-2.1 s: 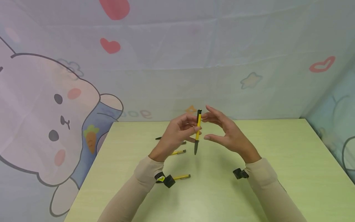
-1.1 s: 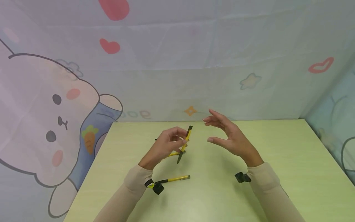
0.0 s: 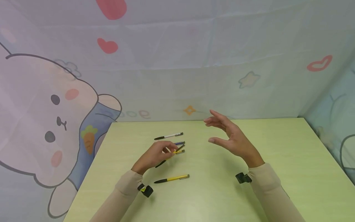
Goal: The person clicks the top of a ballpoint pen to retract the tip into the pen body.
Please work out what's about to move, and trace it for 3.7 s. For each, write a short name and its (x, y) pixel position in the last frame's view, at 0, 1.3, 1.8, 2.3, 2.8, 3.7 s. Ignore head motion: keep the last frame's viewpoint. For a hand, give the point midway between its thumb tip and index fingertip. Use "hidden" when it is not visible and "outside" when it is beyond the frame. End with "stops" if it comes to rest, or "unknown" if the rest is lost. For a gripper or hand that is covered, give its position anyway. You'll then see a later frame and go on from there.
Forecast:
yellow ballpoint pen with black grip: (170, 155) (171, 163) (172, 164) stops
left hand: (175, 149) (173, 159) (174, 159) (174, 158) (175, 159) (176, 166)

